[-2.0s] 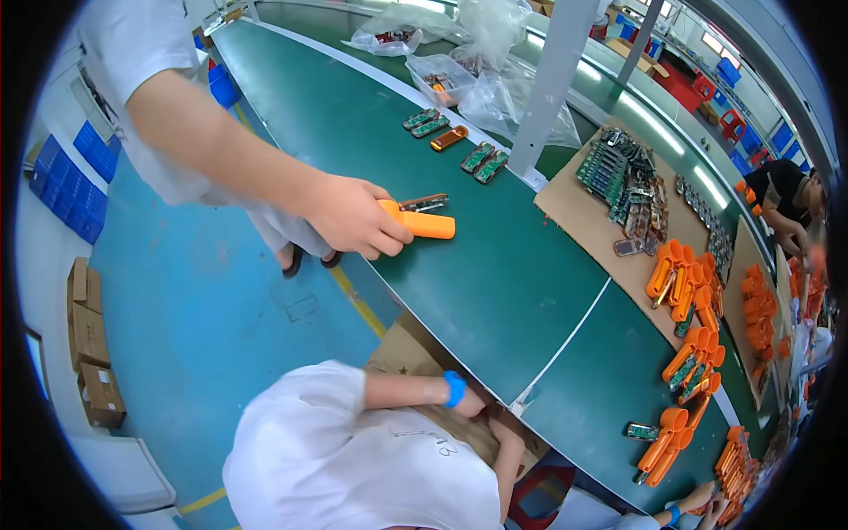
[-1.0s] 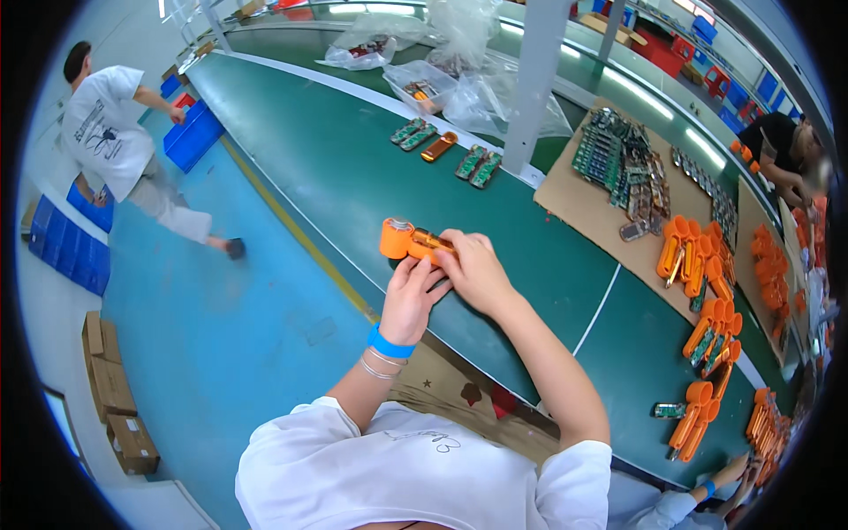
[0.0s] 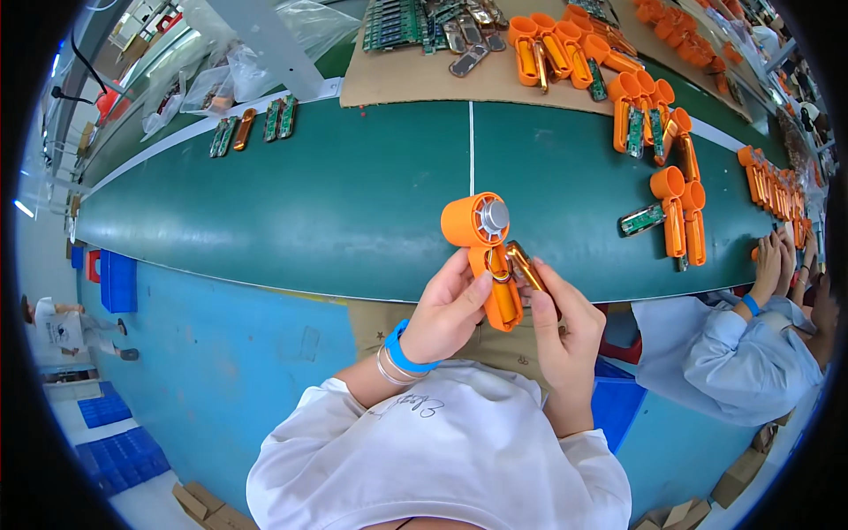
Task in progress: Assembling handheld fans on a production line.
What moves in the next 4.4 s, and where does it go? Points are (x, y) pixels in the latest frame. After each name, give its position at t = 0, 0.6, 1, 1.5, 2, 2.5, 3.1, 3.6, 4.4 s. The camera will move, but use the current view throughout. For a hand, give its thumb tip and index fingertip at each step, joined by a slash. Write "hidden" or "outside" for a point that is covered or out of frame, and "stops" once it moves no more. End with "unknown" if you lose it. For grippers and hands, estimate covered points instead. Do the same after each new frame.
orange handheld fan with silver motor cap: (486, 256) (483, 251) (491, 250) (491, 252) (492, 252) (470, 270) (463, 303) (464, 303) (572, 294)
copper handle cover: (529, 272) (511, 276) (521, 271) (517, 268) (514, 268) (500, 296) (498, 334) (499, 330) (545, 317)
left hand: (484, 276)/(499, 242) (498, 284)/(501, 242) (497, 279)/(507, 242) (489, 278)/(506, 247) (492, 279)/(505, 244) (481, 290)/(463, 217) (451, 346)/(447, 231) (464, 335)/(455, 249) (523, 338)/(527, 278)
right hand: (536, 293)/(538, 263) (515, 300)/(527, 265) (520, 301)/(541, 262) (516, 301)/(532, 267) (510, 301)/(525, 268) (512, 318)/(498, 304) (496, 355)/(537, 298) (500, 343)/(532, 303) (594, 321)/(575, 262)

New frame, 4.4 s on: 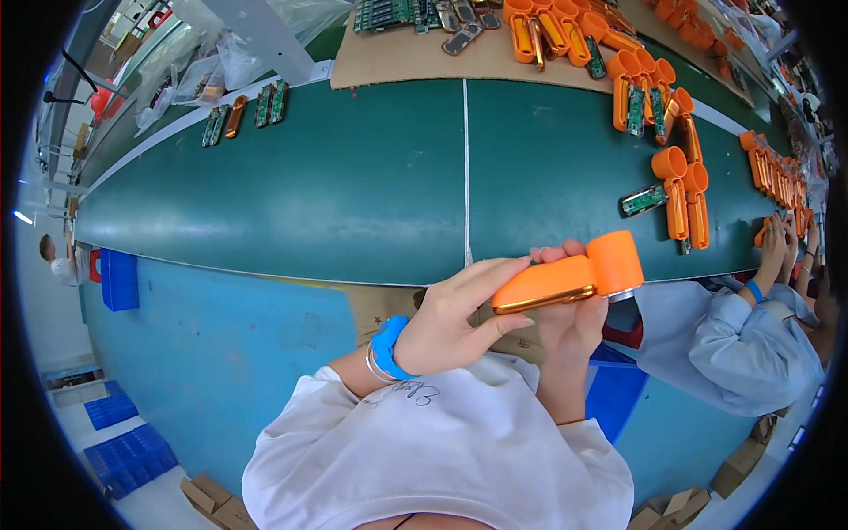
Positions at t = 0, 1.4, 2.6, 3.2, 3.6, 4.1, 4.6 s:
orange handheld fan with silver motor cap: (572, 276) (747, 157) hidden hidden hidden hidden hidden
left hand: (522, 321)/(526, 259) (472, 259)/(485, 226) (479, 261)/(491, 226) (505, 258)/(520, 229) (513, 269)/(523, 237) (503, 265)/(511, 241) (499, 263)/(511, 236)
right hand: (596, 304)/(575, 243) (738, 171)/(750, 158) (704, 248)/(707, 235) (528, 139)/(521, 127) (377, 98)/(370, 95) (371, 102)/(371, 100) (537, 162)/(540, 147)

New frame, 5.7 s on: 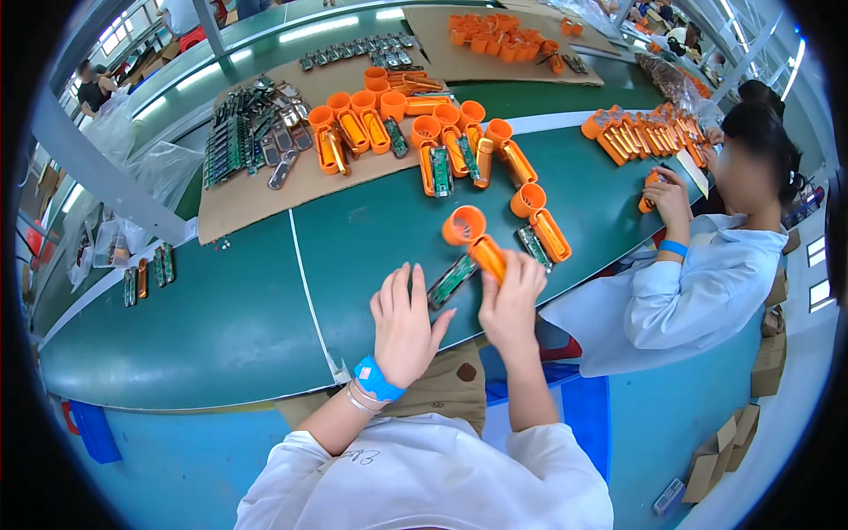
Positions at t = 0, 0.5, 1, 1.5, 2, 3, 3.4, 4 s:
open orange fan housing with battery: (480, 245) (427, 276) (402, 289) (403, 289) (394, 285) stops
copper cover with green circuit board: (452, 281) (408, 327) (383, 333) (388, 325) stops
left hand: (433, 308)/(424, 270) (408, 330)/(415, 307) (380, 345)/(377, 310) (393, 361)/(385, 304) (394, 359)/(387, 303) (403, 362)/(389, 310) (405, 356)/(391, 306) (405, 352)/(390, 303)
right hand: (488, 274)/(505, 251) (437, 307)/(454, 277) (415, 317)/(432, 290) (416, 316)/(433, 289) (415, 335)/(416, 326) (395, 335)/(394, 332) (397, 330)/(396, 327) (398, 330)/(398, 326)

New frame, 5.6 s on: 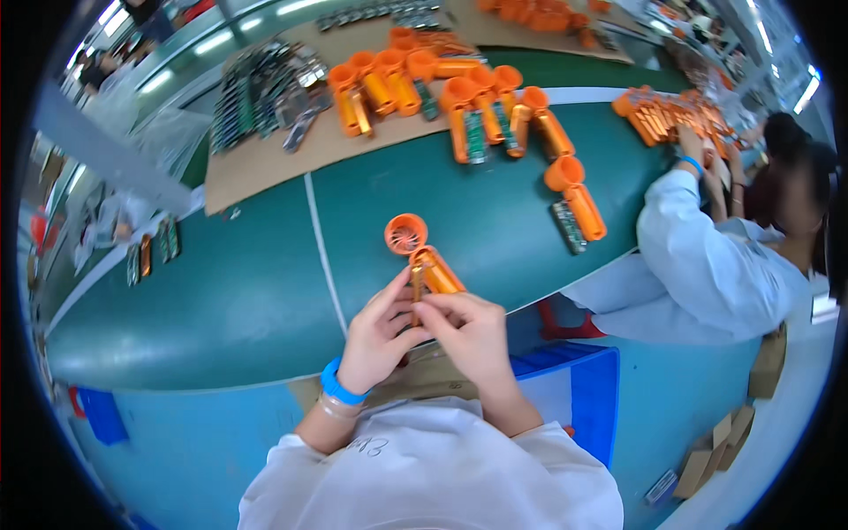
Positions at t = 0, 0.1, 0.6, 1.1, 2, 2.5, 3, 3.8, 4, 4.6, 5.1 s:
copper cover with green circuit board: (417, 291) (418, 291) (423, 292) (426, 294) (409, 290) (400, 299) (403, 300) (406, 304) (408, 306) (442, 285) (420, 299)
left hand: (432, 337)/(411, 267) (431, 337)/(411, 267) (435, 332)/(416, 264) (439, 337)/(419, 266) (426, 327)/(401, 257) (393, 293)/(395, 264) (394, 292)/(408, 271) (398, 296)/(411, 275) (398, 299)/(410, 278) (434, 297)/(434, 268) (411, 299)/(419, 272)
right hand: (428, 308)/(433, 296) (423, 308)/(427, 300) (427, 304)/(429, 299) (433, 306)/(433, 305) (575, 132)/(594, 98) (481, 247)/(488, 220) (471, 277)/(485, 252) (475, 280)/(485, 263) (478, 285)/(483, 271) (510, 273)/(508, 259) (490, 275)/(484, 275)

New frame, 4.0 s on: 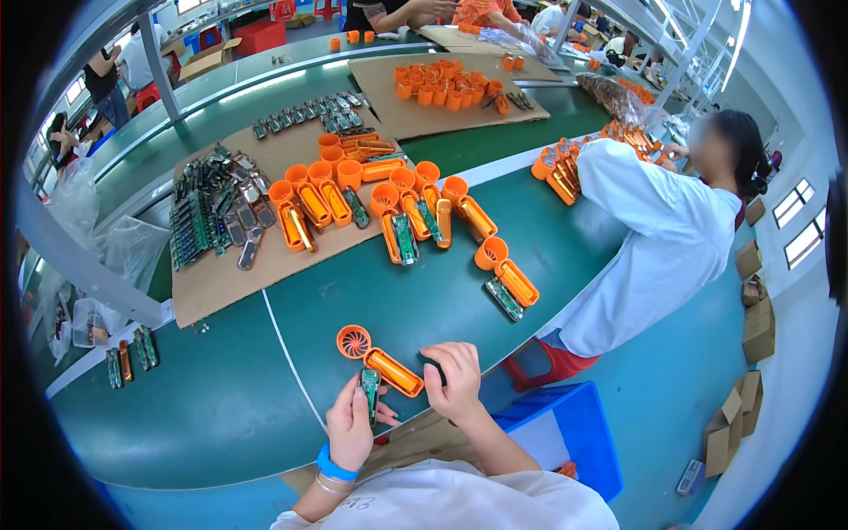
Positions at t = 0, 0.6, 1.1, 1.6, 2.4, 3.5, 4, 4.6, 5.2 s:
copper cover with green circuit board: (370, 395) (391, 375) (376, 388) (370, 394) stops
left hand: (359, 391)/(366, 371) (390, 384)/(384, 358) (371, 389)/(372, 364) (365, 392)/(368, 368) stops
right hand: (426, 366)/(427, 354) (453, 349)/(448, 337) (435, 355)/(430, 356) (418, 377)/(425, 384) (421, 375)/(423, 378) stops

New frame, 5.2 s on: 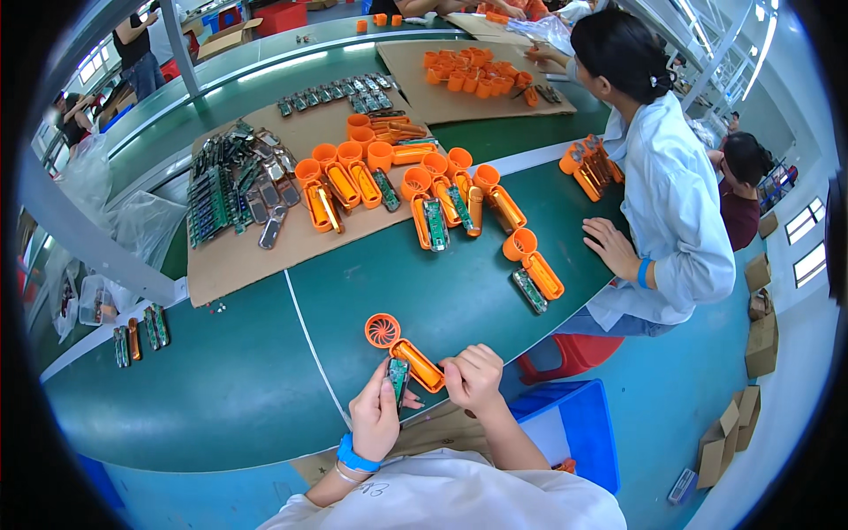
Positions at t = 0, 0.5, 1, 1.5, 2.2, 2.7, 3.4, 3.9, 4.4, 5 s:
open orange fan housing with battery: (404, 352) (404, 352) (404, 352) (404, 352) (398, 343) (355, 361) (355, 361) (355, 361) (355, 361) (366, 368)
copper cover with green circuit board: (396, 384) (396, 381) (389, 382) (376, 376) (346, 359) (323, 345) stops
orange fan motor with wires: hidden hidden hidden (566, 231) (566, 273) (471, 379) (451, 386) hidden hidden hidden
left hand: (389, 382)/(392, 359) (390, 381)/(392, 357) (386, 379)/(386, 356) (396, 377)/(363, 344) (392, 386)/(372, 343) (338, 392)/(324, 345) (413, 408)/(419, 388) (404, 405)/(406, 387) (385, 418)/(395, 414) (360, 390)/(348, 362)
right hand: (449, 362)/(447, 367) (448, 361)/(449, 367) (500, 345)/(491, 342) (576, 250)/(585, 231) (559, 282)/(578, 257) (463, 390)/(474, 361) (451, 400)/(455, 366) (421, 406)/(417, 374) (424, 414)/(408, 409) (433, 342)/(418, 334)

